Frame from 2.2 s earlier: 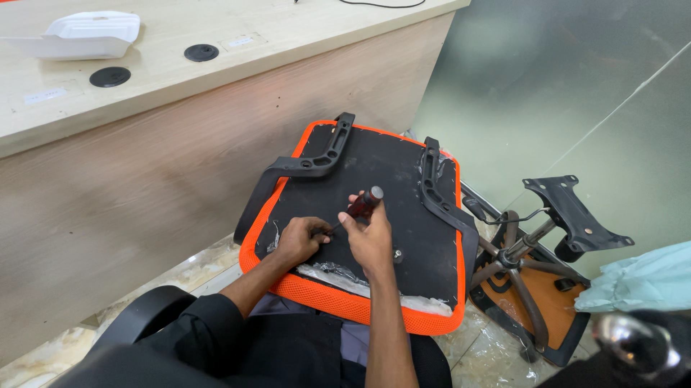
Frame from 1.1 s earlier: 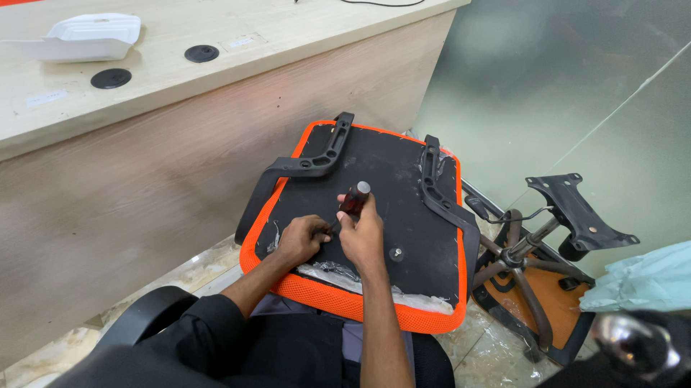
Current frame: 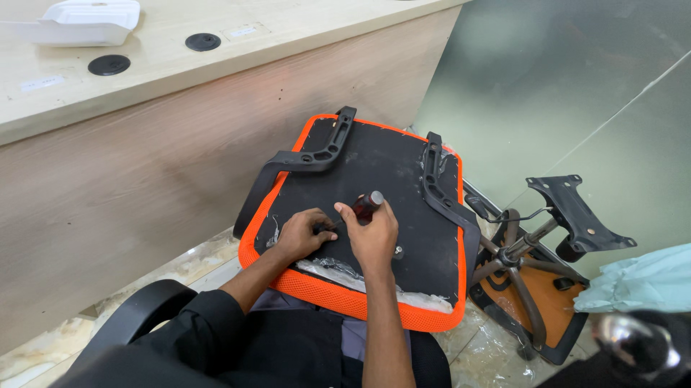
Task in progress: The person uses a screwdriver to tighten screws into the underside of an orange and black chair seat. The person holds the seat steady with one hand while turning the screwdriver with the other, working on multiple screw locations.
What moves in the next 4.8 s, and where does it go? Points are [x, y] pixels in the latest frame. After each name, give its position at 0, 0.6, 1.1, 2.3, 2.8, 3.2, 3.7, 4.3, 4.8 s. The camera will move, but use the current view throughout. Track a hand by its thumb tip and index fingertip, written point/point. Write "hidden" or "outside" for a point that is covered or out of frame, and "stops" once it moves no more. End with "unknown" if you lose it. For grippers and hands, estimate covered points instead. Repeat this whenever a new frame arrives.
right hand: [341, 209]/[360, 207] [342, 207]/[364, 190] [345, 208]/[365, 200] [338, 208]/[359, 202] [334, 205]/[356, 206] [337, 198]/[361, 202] [335, 194]/[357, 200] [336, 199]/[358, 203] [340, 198]/[359, 208]

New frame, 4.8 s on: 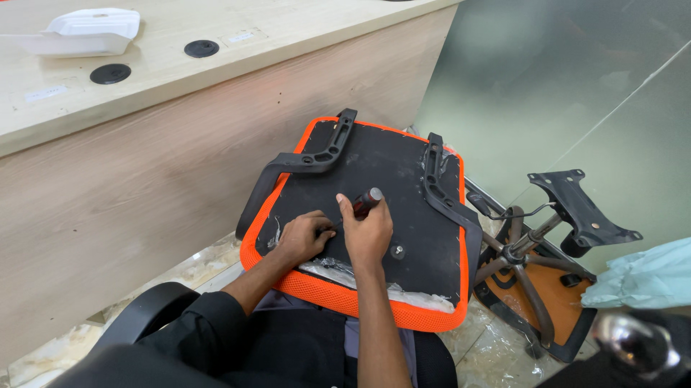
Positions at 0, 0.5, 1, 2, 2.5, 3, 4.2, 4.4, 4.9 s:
screwdriver with dark red handle: [361, 208] [364, 208] [351, 205] [350, 198] [349, 197] [354, 195] [352, 198] [353, 197] [347, 194]
right hand: [340, 200]/[360, 209] [346, 198]/[363, 209] [326, 198]/[349, 209] [341, 203]/[354, 180] [336, 199]/[360, 188] [338, 173]/[346, 184] [335, 192]/[357, 189] [339, 197]/[354, 188] [338, 199]/[349, 186]

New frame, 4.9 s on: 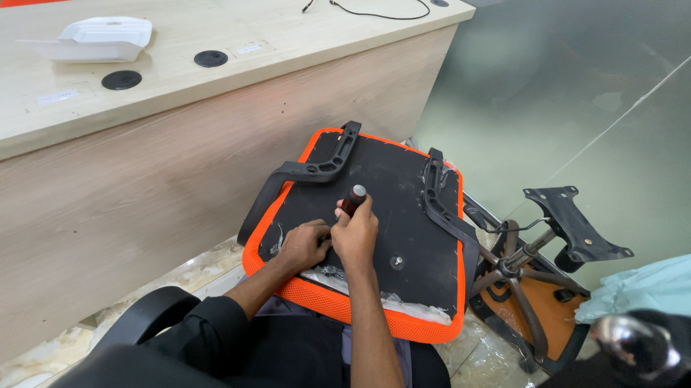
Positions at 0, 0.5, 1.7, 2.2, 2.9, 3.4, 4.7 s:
right hand: [340, 210]/[351, 198] [341, 210]/[353, 202] [331, 190]/[339, 187] [337, 184]/[344, 197] [337, 182]/[345, 192] [338, 186]/[365, 170] [344, 183]/[343, 191]

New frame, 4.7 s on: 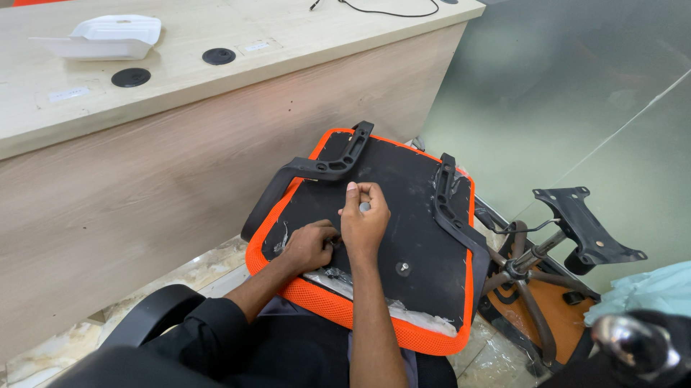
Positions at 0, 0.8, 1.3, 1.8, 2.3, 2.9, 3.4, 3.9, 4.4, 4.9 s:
screwdriver with dark red handle: [362, 211] [342, 210] [351, 210] [358, 214] [346, 214] [357, 208] [353, 203] [352, 207] [358, 210] [361, 214]
right hand: [351, 183]/[350, 191] [316, 199]/[321, 191] [336, 192]/[340, 200] [337, 190]/[344, 201] [322, 198]/[329, 208] [339, 186]/[346, 200] [332, 188]/[336, 196] [337, 188]/[340, 199] [343, 191]/[345, 202] [345, 192]/[346, 202]

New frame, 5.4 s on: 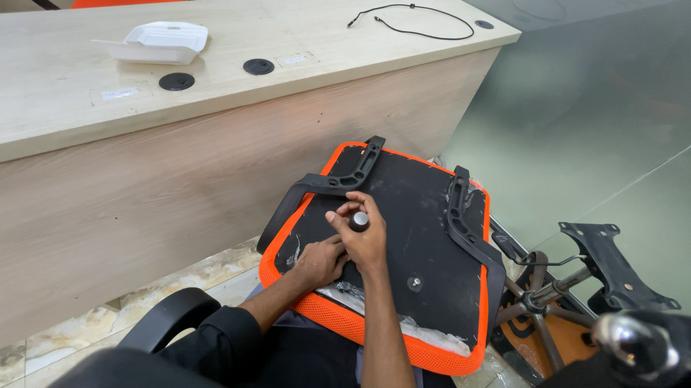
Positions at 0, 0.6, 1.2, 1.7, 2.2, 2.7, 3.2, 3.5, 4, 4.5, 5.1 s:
screwdriver with dark red handle: [357, 224] [365, 217] [359, 217] [369, 215] [367, 214] [370, 214] [367, 218] [355, 215] [367, 213] [362, 212] [369, 218]
right hand: [329, 213]/[344, 196] [351, 203]/[353, 209] [336, 205]/[352, 195] [353, 200]/[355, 206] [346, 197]/[357, 201] [349, 203]/[350, 198] [359, 199]/[359, 207] [330, 197]/[339, 193] [354, 196]/[355, 211] [336, 202]/[349, 194] [349, 203]/[352, 210]

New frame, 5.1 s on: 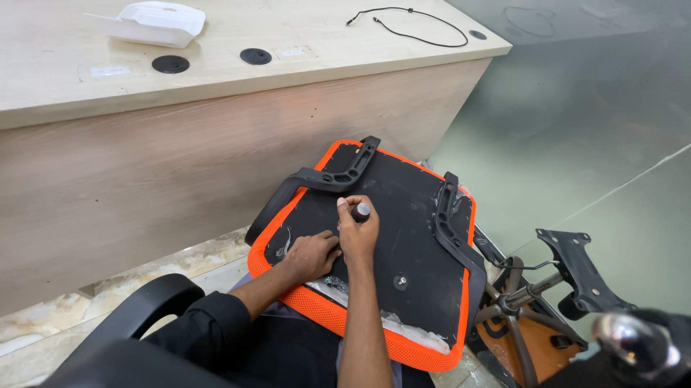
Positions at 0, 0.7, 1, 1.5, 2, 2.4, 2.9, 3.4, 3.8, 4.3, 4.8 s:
right hand: [340, 199]/[343, 206] [343, 198]/[346, 207] [342, 199]/[343, 207] [340, 197]/[341, 206] [328, 197]/[334, 202] [334, 201]/[337, 202] [348, 196]/[348, 205] [342, 198]/[344, 209] [337, 199]/[340, 208] [334, 230]/[339, 232] [338, 231]/[344, 225]

